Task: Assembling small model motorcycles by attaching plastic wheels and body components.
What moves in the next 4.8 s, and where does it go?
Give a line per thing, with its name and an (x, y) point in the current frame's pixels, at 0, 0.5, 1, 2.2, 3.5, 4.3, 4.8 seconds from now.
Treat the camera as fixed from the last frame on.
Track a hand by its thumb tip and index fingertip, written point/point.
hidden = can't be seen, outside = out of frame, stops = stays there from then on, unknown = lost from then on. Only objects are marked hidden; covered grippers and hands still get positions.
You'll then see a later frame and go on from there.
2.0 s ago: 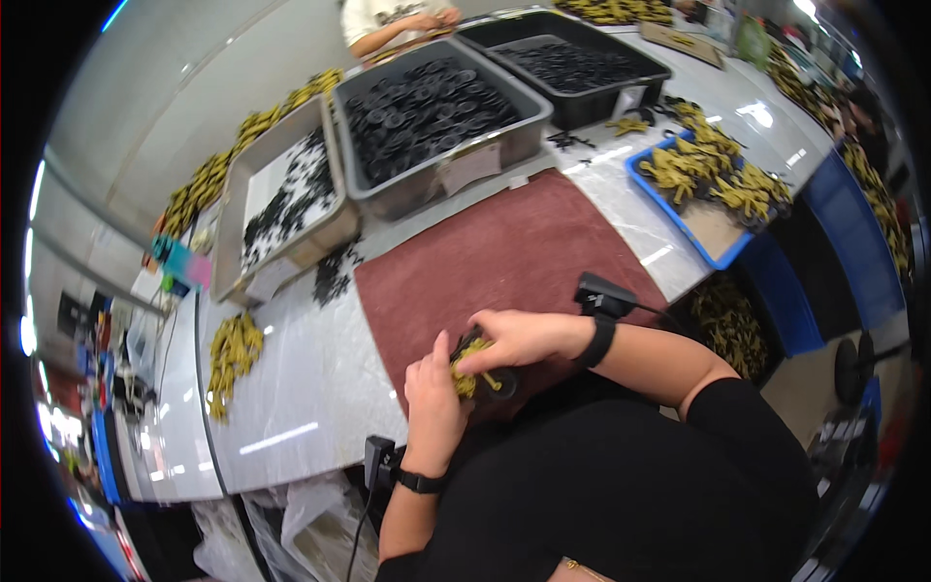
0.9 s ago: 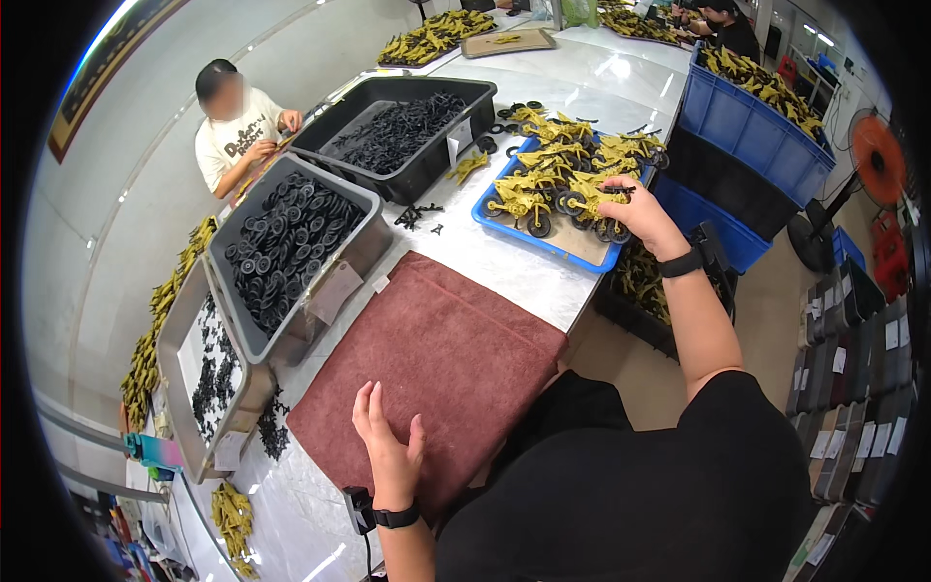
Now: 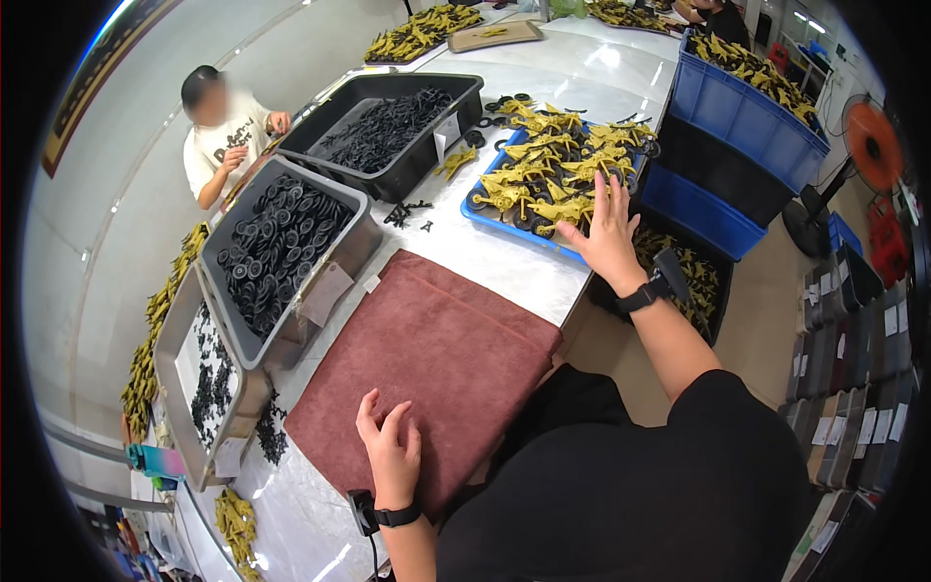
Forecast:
right hand: (560, 226)/(599, 179) (572, 377)/(554, 318) outside outside outside outside outside

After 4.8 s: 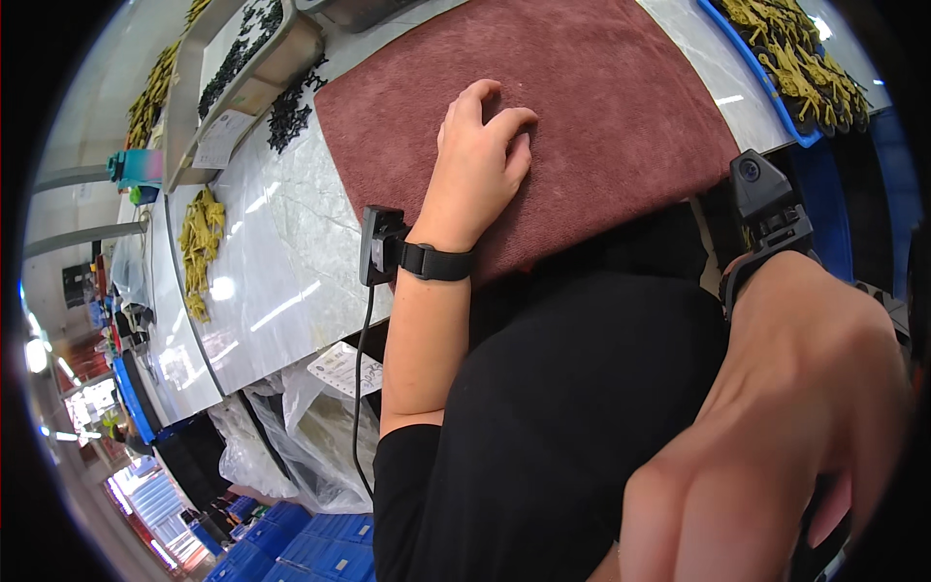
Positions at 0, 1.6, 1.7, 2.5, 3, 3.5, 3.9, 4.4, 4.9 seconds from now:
right hand: (773, 547)/outside (779, 564)/outside (777, 566)/outside (797, 578)/outside unknown

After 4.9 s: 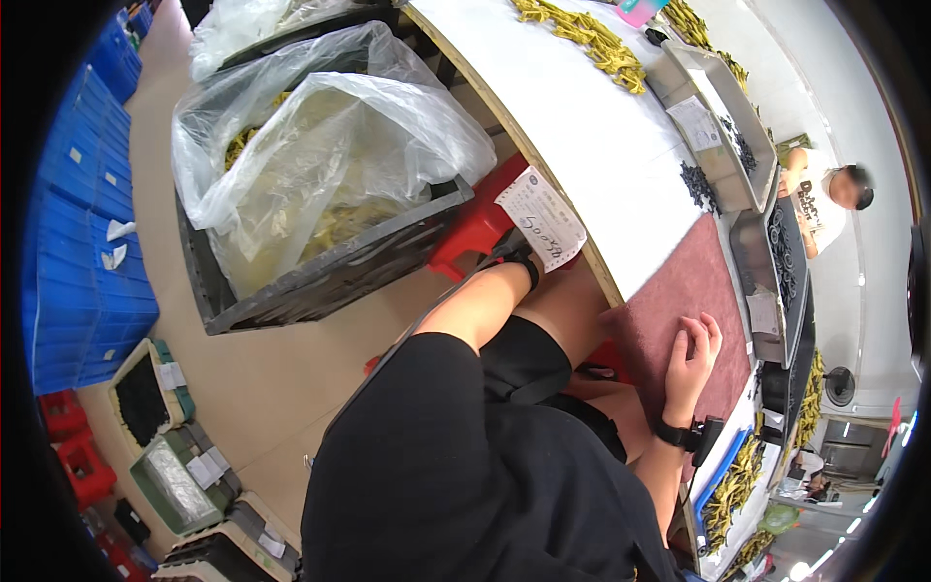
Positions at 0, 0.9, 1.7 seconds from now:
left hand: (545, 260)/(548, 248) (493, 276)/(508, 252) (441, 291)/(454, 270)

